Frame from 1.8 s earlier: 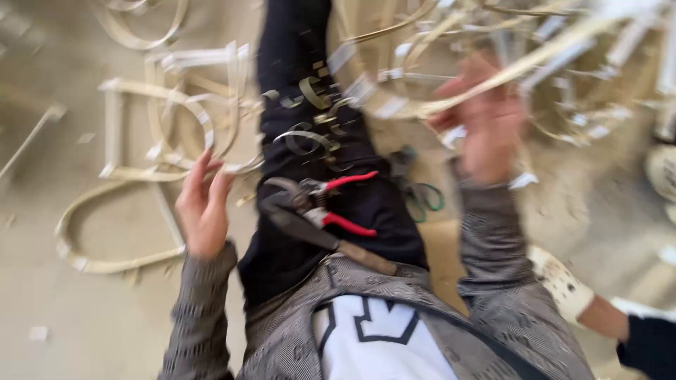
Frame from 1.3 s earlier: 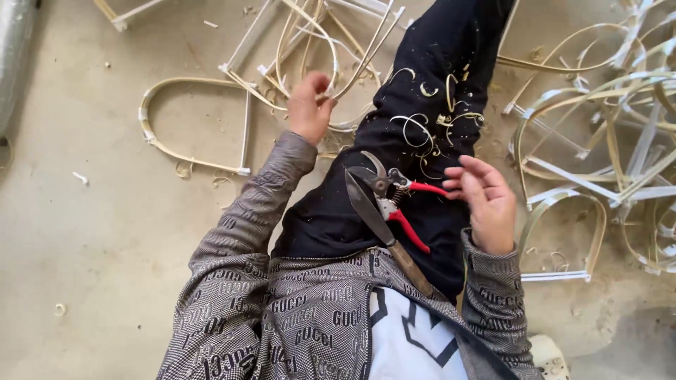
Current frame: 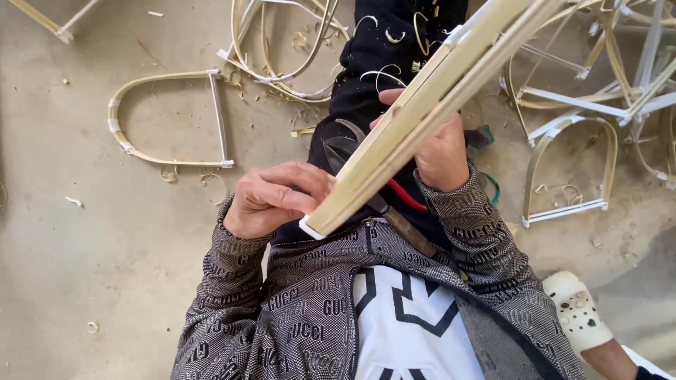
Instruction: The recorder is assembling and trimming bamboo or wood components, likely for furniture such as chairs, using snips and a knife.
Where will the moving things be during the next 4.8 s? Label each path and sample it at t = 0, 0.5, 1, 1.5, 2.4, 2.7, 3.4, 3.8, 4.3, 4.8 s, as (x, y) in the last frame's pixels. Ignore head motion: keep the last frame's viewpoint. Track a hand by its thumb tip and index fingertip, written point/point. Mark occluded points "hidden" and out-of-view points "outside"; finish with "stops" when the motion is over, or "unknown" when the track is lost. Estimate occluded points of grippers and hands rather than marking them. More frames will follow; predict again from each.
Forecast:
D-shaped bamboo frame with white crossbar: (433, 106) (418, 98) (343, 92) (336, 137) (332, 278) (330, 289) (333, 284) (313, 253) (313, 262) (318, 270)
red-handled pruning shears: (375, 174) (375, 174) (375, 174) (375, 174) (375, 174) (375, 174) (375, 174) (382, 159) (424, 153) (438, 196)
left hand: (311, 219)/(318, 211) (301, 192)/(308, 176) (204, 113)/(231, 76) (246, 98)/(249, 63) (369, 218)/(391, 203) (384, 237)/(395, 226) (384, 234)/(394, 226) (357, 191)/(372, 168) (352, 193)/(364, 171) (361, 197)/(375, 179)
right hand: (403, 110)/(387, 95) (415, 117)/(404, 100) (408, 145)/(415, 127) (370, 224)/(389, 198) (406, 215)/(417, 212) (407, 241)/(414, 242) (403, 236)/(409, 245) (404, 204)/(412, 141) (426, 185)/(427, 150) (422, 212)/(421, 196)

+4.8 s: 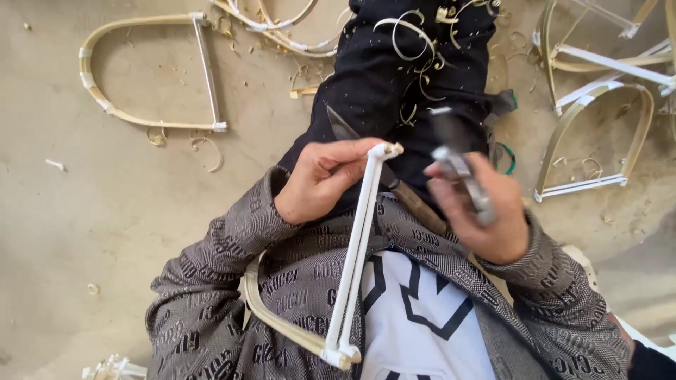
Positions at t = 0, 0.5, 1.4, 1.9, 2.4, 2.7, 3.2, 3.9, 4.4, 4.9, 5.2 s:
D-shaped bamboo frame with white crossbar: (317, 253) (318, 254) (320, 246) (320, 246) (314, 215) (328, 133) (344, 247) (333, 257) (329, 245) (331, 241) (317, 228)
red-handled pruning shears: (459, 169) (429, 176) (420, 172) (422, 171) (436, 119) (471, 102) (441, 114) (451, 149) (463, 151) (424, 169) (430, 134)
left hand: (368, 166)/(386, 145) (373, 165)/(390, 149) (383, 164)/(403, 147) (381, 167)/(402, 150) (351, 136)/(379, 114) (246, 128)/(236, 34) (399, 156)/(409, 131) (377, 155)/(391, 138) (373, 150)/(388, 127) (379, 161)/(397, 140) (362, 149)/(378, 129)
right hand: (437, 185)/(438, 166) (418, 190)/(420, 172) (414, 196)/(436, 134) (404, 182)/(435, 120) (424, 135)/(435, 124) (424, 144)/(424, 100) (393, 158)/(401, 120) (444, 151)/(468, 107) (451, 166)/(470, 116) (415, 177)/(426, 128) (419, 142)/(435, 135)

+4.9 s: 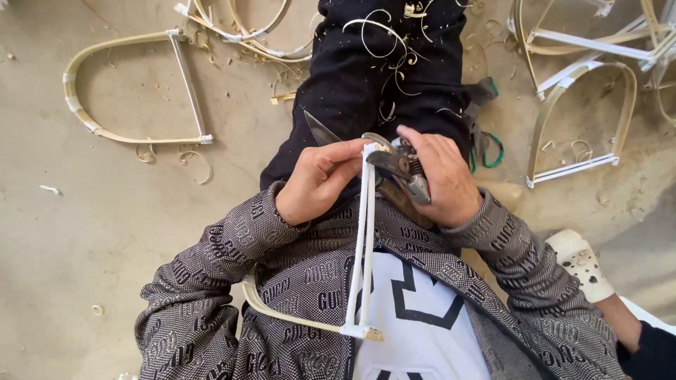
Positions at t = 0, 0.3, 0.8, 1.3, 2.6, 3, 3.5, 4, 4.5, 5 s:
D-shaped bamboo frame with white crossbar: (319, 245) (305, 233) (331, 93) (380, 106) hidden hidden hidden hidden hidden hidden
D-shaped bamboo frame with white crossbar: hidden hidden hidden hidden (268, 5) outside (314, 129) (313, 157) (295, 228) (313, 259)
red-handled pruning shears: (407, 167) (412, 132) (377, 126) (377, 126) (377, 126) (377, 126) (377, 126) (377, 126) (384, 116) (409, 156)
left hand: (361, 163)/(376, 141) (344, 152)/(357, 131) (209, 72)/(211, 31) (322, 196)/(339, 156) (240, 165)/(248, 153) (250, 146)/(262, 128) (252, 31)/outside (318, 56)/(326, 22) (331, 138)/(348, 114) (351, 162)/(365, 145)
right hand: (399, 176)/(404, 127) (402, 141)/(418, 133) (418, 191)/(400, 126) (415, 137)/(406, 113) (392, 96)/(378, 73) (408, 93)/(395, 68) (338, 232)/(334, 219) (312, 283)/(306, 256) (402, 140)/(398, 86) (424, 170)/(417, 123)

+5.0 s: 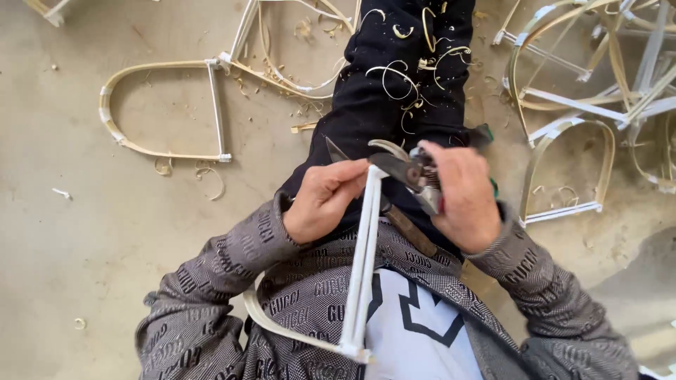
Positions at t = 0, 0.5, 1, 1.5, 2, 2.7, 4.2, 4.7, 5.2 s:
D-shaped bamboo frame with white crossbar: (322, 264) (313, 269) (317, 258) (343, 223) (324, 264) (253, 182) hidden hidden hidden
D-shaped bamboo frame with white crossbar: (301, 37) (301, 37) (301, 37) (301, 37) (301, 37) (301, 37) (301, 37) (215, 27) (326, 124)
red-handled pruning shears: (417, 174) (413, 200) (437, 148) (436, 127) (426, 163) (436, 147) (403, 151) stops
left hand: (365, 176)/(379, 162) (369, 192)/(387, 177) (355, 178)/(375, 163) (314, 275)/(348, 215) (373, 187)/(383, 171) (307, 121)/(317, 142) (252, 75)/(250, 67) (190, 40)/(181, 11) (316, 148)/(322, 128)
right hand: (428, 191)/(426, 147) (402, 215)/(408, 166) (416, 160)/(424, 158) (394, 155)/(394, 136) (394, 202)/(402, 167) (415, 166)/(446, 128) (660, 140)/(624, 136) (465, 147)/(462, 123) (347, 250)/(334, 199)

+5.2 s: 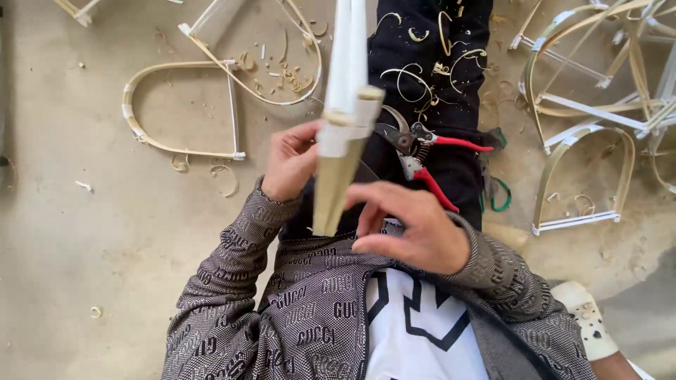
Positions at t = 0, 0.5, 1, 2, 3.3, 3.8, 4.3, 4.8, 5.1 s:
D-shaped bamboo frame with white crossbar: (340, 121) (360, 159) (341, 191) (322, 254) (356, 157) (383, 230) (350, 250) stops
red-handled pruning shears: (415, 150) (415, 150) (415, 150) (444, 173) (483, 143) (463, 135) (457, 169) (448, 179) (449, 179)
left hand: (329, 145)/(335, 126) (329, 104)/(329, 62) (327, 95)/(338, 70) (372, 178)/(389, 159) (269, 100)/(269, 56) (365, 233)/(400, 202) (389, 163)/(401, 147) (381, 172)/(398, 158) (379, 174)/(400, 158)
right hand: (357, 247)/(346, 196) (345, 268)/(336, 256) (331, 294)/(316, 277) (435, 190)/(445, 150) (440, 170)/(443, 146) (408, 159)/(413, 136) (420, 191)/(427, 164) (449, 180)/(458, 147) (446, 179)/(459, 143)

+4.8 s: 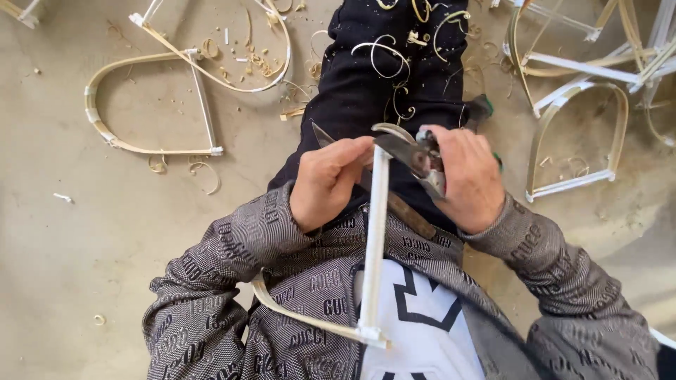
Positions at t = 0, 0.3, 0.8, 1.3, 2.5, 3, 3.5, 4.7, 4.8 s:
D-shaped bamboo frame with white crossbar: (330, 248) (331, 247) (319, 256) (322, 252) (311, 113) (290, 122) (350, 131) (432, 159) (433, 166)
red-handled pruning shears: (423, 160) (422, 161) (410, 176) (407, 165) (408, 99) stops
wooden-handled knife: (389, 198) (389, 198) (389, 198) (389, 198) (357, 178) (398, 197) (401, 210) (382, 198) (383, 206)
left hand: (358, 155)/(374, 138) (356, 158)/(375, 138) (358, 170)/(373, 151) (358, 167)/(372, 151) (199, 92)/(211, 74) (284, 145)/(238, 70) (356, 195)/(349, 106) (344, 172)/(359, 171) (343, 170)/(359, 171)
right hand: (432, 157)/(438, 120) (429, 155)/(439, 116) (406, 196)/(413, 138) (407, 168)/(407, 144) (367, 187)/(366, 141) (404, 203)/(407, 196) (366, 163)/(356, 143) (369, 194)/(367, 168) (369, 196)/(365, 168)

